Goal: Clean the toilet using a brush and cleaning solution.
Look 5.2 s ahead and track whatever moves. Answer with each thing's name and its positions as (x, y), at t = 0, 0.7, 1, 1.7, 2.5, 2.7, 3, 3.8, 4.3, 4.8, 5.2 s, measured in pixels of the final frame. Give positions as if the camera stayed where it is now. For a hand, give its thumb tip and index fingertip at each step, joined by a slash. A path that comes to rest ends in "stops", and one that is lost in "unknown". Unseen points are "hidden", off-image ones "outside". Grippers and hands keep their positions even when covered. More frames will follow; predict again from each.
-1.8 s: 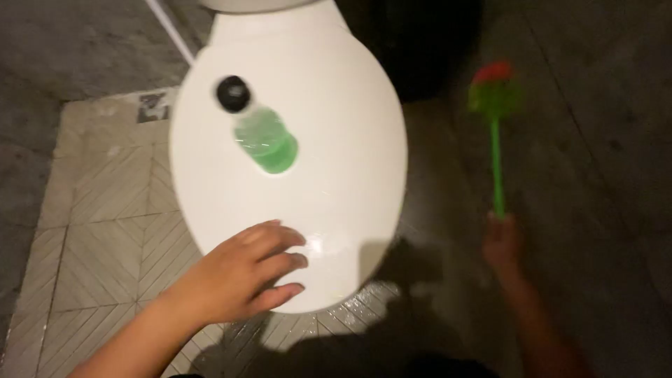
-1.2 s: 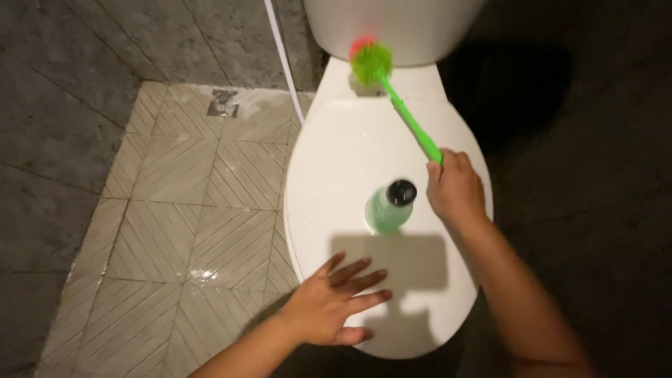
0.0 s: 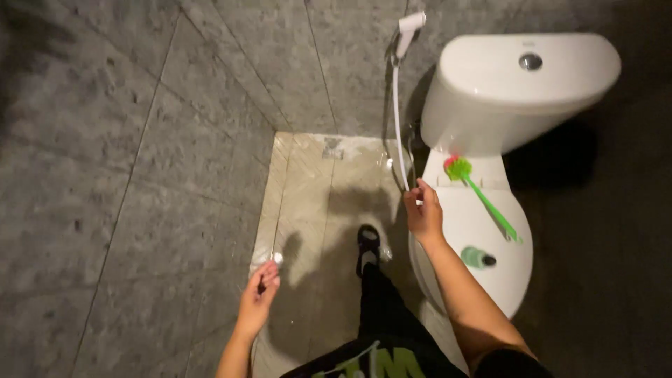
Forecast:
white handheld bidet sprayer: (408, 31) (400, 30) (414, 35) outside outside outside outside outside outside outside outside
right hand: (406, 196)/(415, 182) (381, 52)/(404, 56) (392, 77)/(412, 67) outside outside outside outside (542, 374)/(538, 375) (569, 355)/(562, 357) (576, 354)/(566, 357) outside

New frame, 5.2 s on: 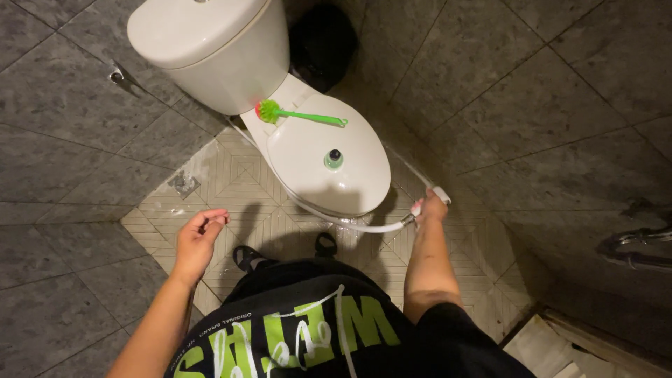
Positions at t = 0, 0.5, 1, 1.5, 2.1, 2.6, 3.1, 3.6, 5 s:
white handheld bidet sprayer: (434, 201) (428, 188) (429, 179) (430, 175) (432, 162) (427, 146) (460, 178) (464, 194) (342, 176)
left hand: (221, 220)/(224, 213) (224, 217)/(227, 209) (224, 217)/(227, 208) (220, 219)/(224, 210) (220, 219)/(223, 210) (223, 217)/(226, 208) (223, 218)/(227, 209) (228, 223)/(231, 215) (229, 261)/(230, 255)
right hand: (429, 190)/(429, 191) (421, 177)/(421, 179) (420, 167)/(421, 172) (421, 164)/(423, 167) (423, 150)/(422, 155) (415, 135)/(415, 142) (454, 167)/(451, 165) (458, 182)/(456, 189) (328, 173)/(332, 176)

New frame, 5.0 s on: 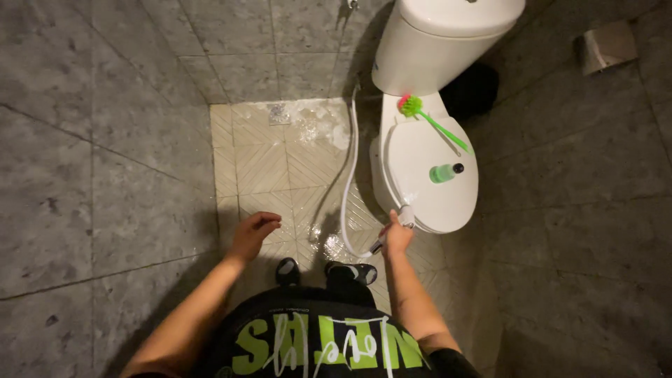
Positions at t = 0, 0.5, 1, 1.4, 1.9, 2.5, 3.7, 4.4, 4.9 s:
white handheld bidet sprayer: (402, 220) (409, 191) (379, 204) (358, 217) (386, 205) (376, 217) (328, 215) (329, 195) (326, 185)
left hand: (275, 224)/(278, 219) (273, 222)/(276, 218) (292, 206)/(298, 202) (343, 166)/(343, 160) (280, 142)/(289, 151) (242, 163)/(242, 156) (348, 238)/(351, 225) (344, 219)/(339, 217) (341, 210)/(335, 207)
right hand: (393, 211)/(393, 214) (396, 186)/(398, 192) (363, 206)/(375, 209) (344, 225)/(358, 223) (370, 210)/(383, 209) (367, 225)/(378, 218) (311, 230)/(325, 212) (311, 151)/(310, 152) (316, 136)/(315, 155)

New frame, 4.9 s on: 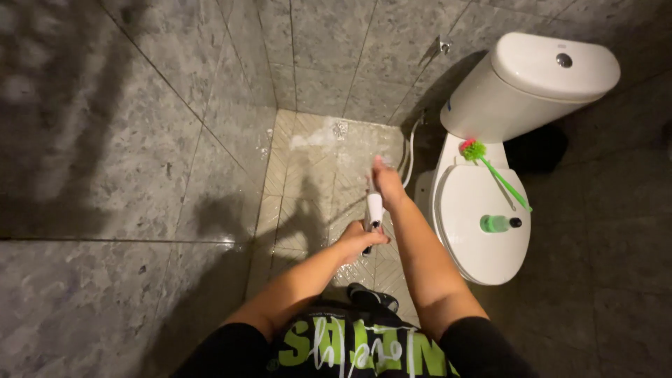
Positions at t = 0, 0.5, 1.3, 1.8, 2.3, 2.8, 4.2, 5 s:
white handheld bidet sprayer: (375, 212) (415, 224) (455, 228) (420, 221) (385, 212) (372, 193) (403, 183) (385, 205)
left hand: (386, 240)/(379, 235) (406, 251)/(409, 237) (269, 213)/(268, 202) (185, 247)/(184, 235) (170, 255)/(166, 245) (162, 268)/(157, 258) (166, 257)/(163, 248) (166, 258)/(164, 248)
right hand: (374, 161)/(368, 178) (398, 222)/(400, 226) (442, 229)/(444, 235) (412, 225)/(419, 225) (377, 220)/(387, 214) (363, 200)/(373, 195) (390, 187)/(396, 188) (375, 211)/(383, 206)

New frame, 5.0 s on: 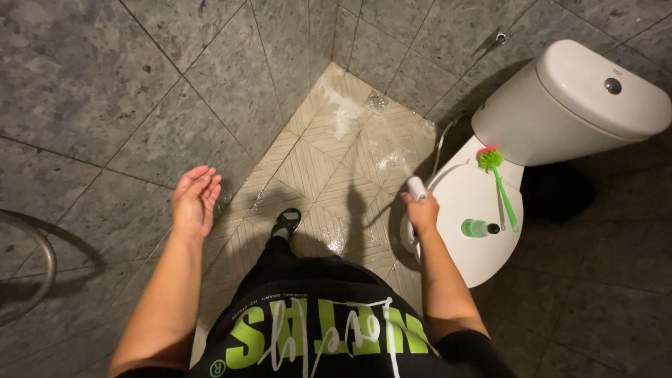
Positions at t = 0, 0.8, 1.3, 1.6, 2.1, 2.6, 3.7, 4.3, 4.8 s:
white handheld bidet sprayer: (417, 190) (411, 224) (434, 224) (416, 200) (378, 158) (385, 173) (364, 187) (371, 178) (437, 162)
left hand: (204, 178)/(204, 168) (212, 171)/(212, 164) (214, 167)/(214, 161) (217, 167)/(217, 160) (220, 159)/(222, 153) (229, 113)/(231, 108) (220, 107)/(224, 102) (223, 112)/(227, 107) (213, 119)/(217, 113)
right hand: (406, 194)/(414, 192) (403, 228)/(412, 223) (418, 226)/(426, 226) (404, 203)/(414, 202) (366, 165)/(382, 166) (374, 178)/(387, 181) (356, 198)/(369, 196) (362, 188)/(375, 189) (431, 158)/(430, 161)

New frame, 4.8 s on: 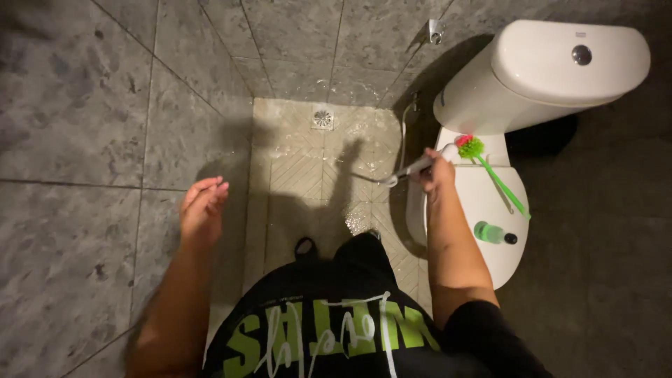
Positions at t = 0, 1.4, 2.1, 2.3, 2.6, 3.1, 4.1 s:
clear bottle of green cleaner: (491, 233) (491, 233) (491, 233) (491, 233) (498, 248) (571, 217) (438, 176)
white handheld bidet sprayer: (439, 156) (395, 80) (369, 65) stops
black bottle cap: (510, 238) (510, 238) (510, 238) (510, 238) (518, 253) (627, 227) hidden
left hand: (210, 189)/(212, 181) (195, 230)/(194, 222) (315, 156)/(322, 148) (358, 154)/(365, 147) (380, 164)/(387, 160) (398, 203)/(415, 163) (383, 186)/(413, 158)
right hand: (429, 150)/(428, 152) (374, 88)/(382, 88) (490, 212)/(493, 209) (490, 253)/(503, 254) (451, 261)/(464, 256) (474, 221)/(487, 223) (461, 199)/(457, 188)

